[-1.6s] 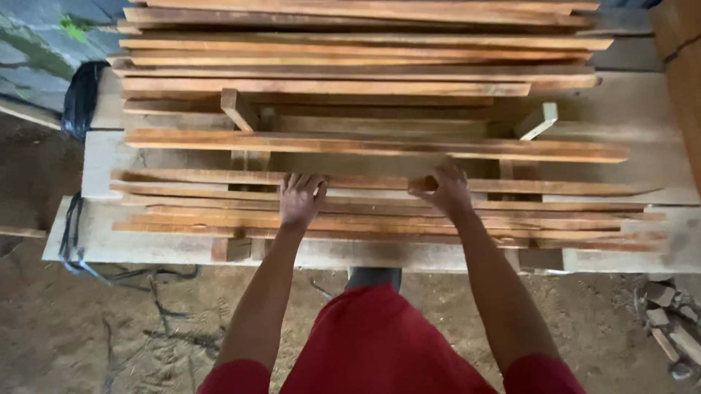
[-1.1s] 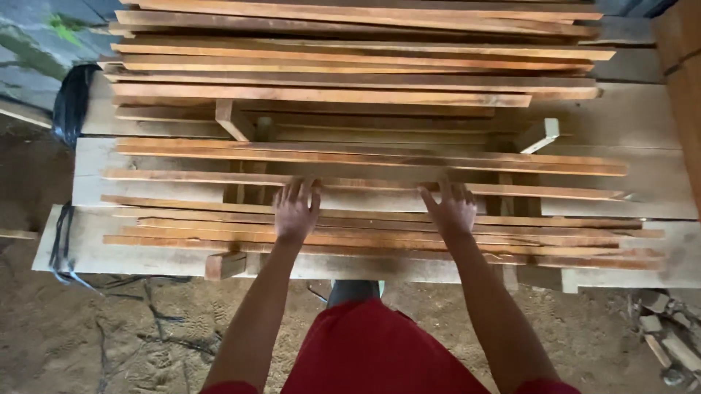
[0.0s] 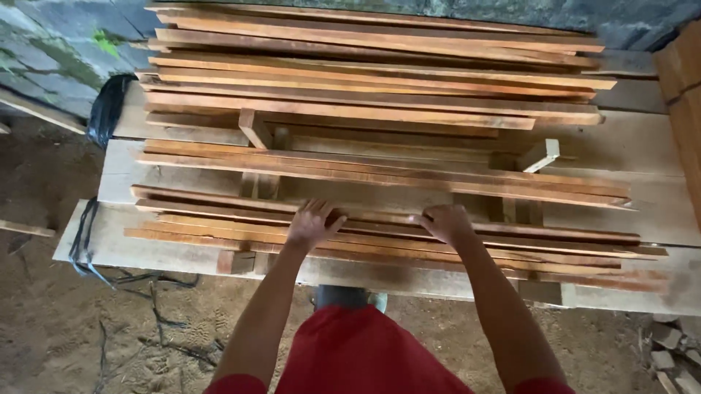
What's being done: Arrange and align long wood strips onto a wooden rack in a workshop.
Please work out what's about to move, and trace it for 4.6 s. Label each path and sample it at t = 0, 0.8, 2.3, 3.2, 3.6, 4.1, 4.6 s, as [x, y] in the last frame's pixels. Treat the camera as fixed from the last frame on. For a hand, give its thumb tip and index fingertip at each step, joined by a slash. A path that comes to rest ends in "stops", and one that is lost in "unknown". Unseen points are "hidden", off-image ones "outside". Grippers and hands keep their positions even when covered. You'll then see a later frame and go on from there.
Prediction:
long tan wood strip: [381, 217] [381, 208] [387, 185] stops
long pale tapered wood strip: [395, 229] [395, 229] [396, 231] [396, 208] [392, 195] stops
left hand: [343, 217]/[337, 207] [341, 209]/[336, 207] [337, 205]/[337, 205] [343, 205]/[336, 199] [336, 204]/[333, 187] [333, 211]/[332, 196] [336, 228]/[335, 223]
right hand: [415, 218]/[427, 221] [412, 218]/[424, 206] [409, 234]/[424, 238] [419, 208]/[430, 207] [428, 207]/[435, 195] [421, 231]/[430, 209] [415, 233]/[420, 234]

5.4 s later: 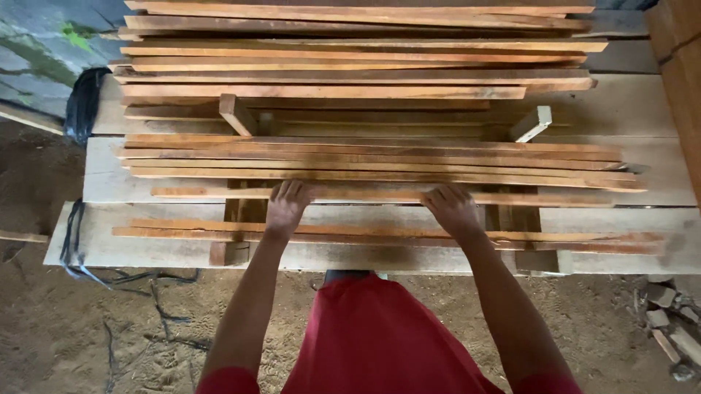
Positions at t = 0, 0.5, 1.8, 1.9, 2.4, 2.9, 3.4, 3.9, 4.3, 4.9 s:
shorter orange wood strip: [381, 195] [383, 183] stops
long orange wood strip: [390, 231] [390, 231] [391, 203] [391, 204] [393, 191] [388, 188] stops
long reddish wood strip: [387, 240] [387, 240] [387, 240] [387, 240] [387, 240] [383, 236] [381, 226] [384, 211] [388, 195] [384, 197]
left hand: [310, 199]/[310, 190] [314, 184]/[312, 180] [294, 191]/[289, 193] [306, 207]/[307, 199] [307, 196]/[303, 188] [321, 233]/[313, 224] [329, 216]/[310, 223] [325, 215]/[321, 190] [324, 202]/[322, 171] [309, 202]/[320, 167]
right hand: [423, 197]/[430, 197] [424, 190]/[433, 184] [417, 209]/[423, 204] [427, 209]/[432, 207] [435, 200]/[446, 182] [430, 227]/[439, 224] [419, 228]/[432, 219] [416, 216]/[425, 189] [412, 203]/[424, 171] [433, 201]/[427, 170]

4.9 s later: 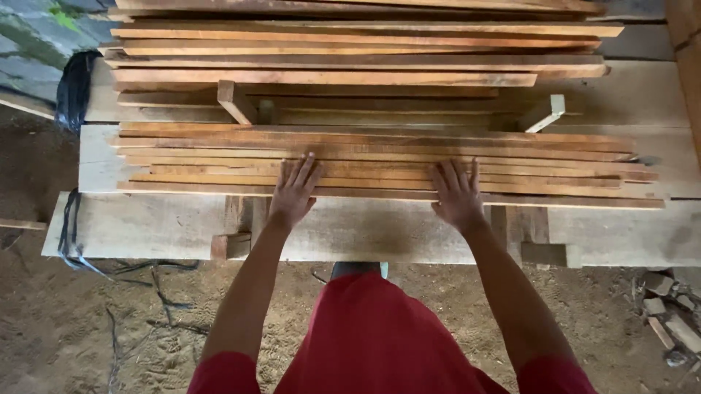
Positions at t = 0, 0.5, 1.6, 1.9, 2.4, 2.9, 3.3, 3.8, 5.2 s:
long orange wood strip: [390, 184] [390, 184] [390, 184] [390, 184] [390, 184] [390, 184] [390, 184] [392, 183] [375, 221]
long reddish wood strip: [388, 194] [391, 195] [389, 191] [387, 201] [392, 194] [386, 204] [384, 230] stops
left hand: [310, 197]/[322, 162] [321, 204]/[318, 190] [315, 202]/[305, 185] [322, 206]/[308, 191] [320, 199]/[308, 178] [308, 204]/[303, 197] [310, 207]/[303, 202] [315, 201]/[303, 182] [307, 188]/[298, 191]
right hand: [438, 197]/[433, 166] [427, 211]/[437, 194] [434, 204]/[449, 188] [435, 211]/[445, 200] [437, 202]/[454, 190] [447, 211]/[452, 207] [445, 208]/[455, 201] [448, 198]/[463, 179] [452, 191]/[464, 178]

